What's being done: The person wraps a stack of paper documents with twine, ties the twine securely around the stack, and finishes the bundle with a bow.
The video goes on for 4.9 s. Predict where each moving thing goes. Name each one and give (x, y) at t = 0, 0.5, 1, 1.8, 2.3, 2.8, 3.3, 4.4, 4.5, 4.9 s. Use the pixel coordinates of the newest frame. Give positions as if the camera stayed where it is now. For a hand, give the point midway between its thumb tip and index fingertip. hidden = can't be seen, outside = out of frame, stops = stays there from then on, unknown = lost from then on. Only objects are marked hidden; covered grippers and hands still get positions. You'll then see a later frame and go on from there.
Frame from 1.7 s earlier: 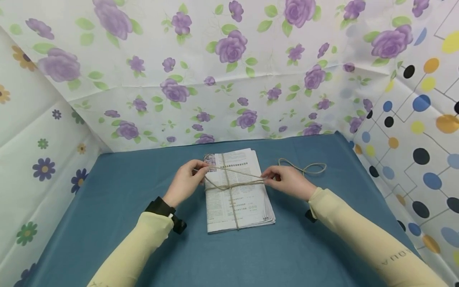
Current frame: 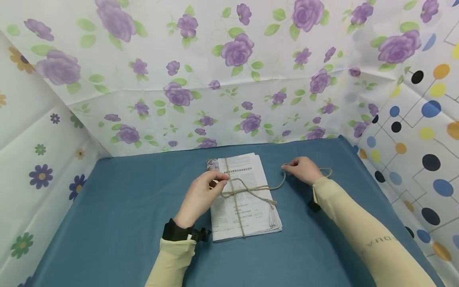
left hand: (224, 180) (224, 180) (224, 180) (226, 182) (224, 180) (223, 178) (194, 188) (186, 190) (189, 197) (223, 227)
right hand: (281, 167) (282, 166) (281, 135) (207, 127) (228, 163) (229, 179) stops

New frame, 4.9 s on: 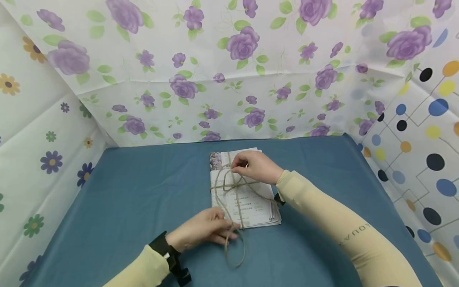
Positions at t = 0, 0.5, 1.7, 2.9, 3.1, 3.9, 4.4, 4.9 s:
left hand: (224, 218) (220, 175) (220, 173) (218, 178) (219, 181) (217, 181) (214, 184) (211, 185)
right hand: (230, 170) (228, 171) (238, 217) (272, 159) (270, 158) (254, 185) (239, 174) (229, 174)

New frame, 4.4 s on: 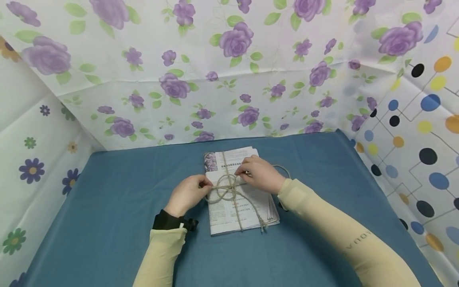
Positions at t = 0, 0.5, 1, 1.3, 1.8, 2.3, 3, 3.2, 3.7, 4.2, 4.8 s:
left hand: (210, 186) (207, 187) (207, 187) (205, 182) (209, 179) (217, 181) (216, 172) (217, 167) (209, 173) (202, 201) (198, 204)
right hand: (235, 174) (224, 175) (222, 175) (221, 175) (224, 174) (226, 175) (225, 171) (224, 167) (220, 167) (224, 164) (237, 158)

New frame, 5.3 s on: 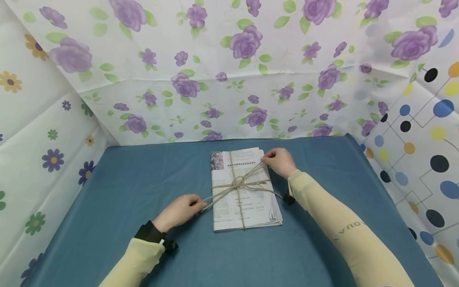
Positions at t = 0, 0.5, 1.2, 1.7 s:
left hand: (203, 206) (200, 203) (195, 206) (190, 200)

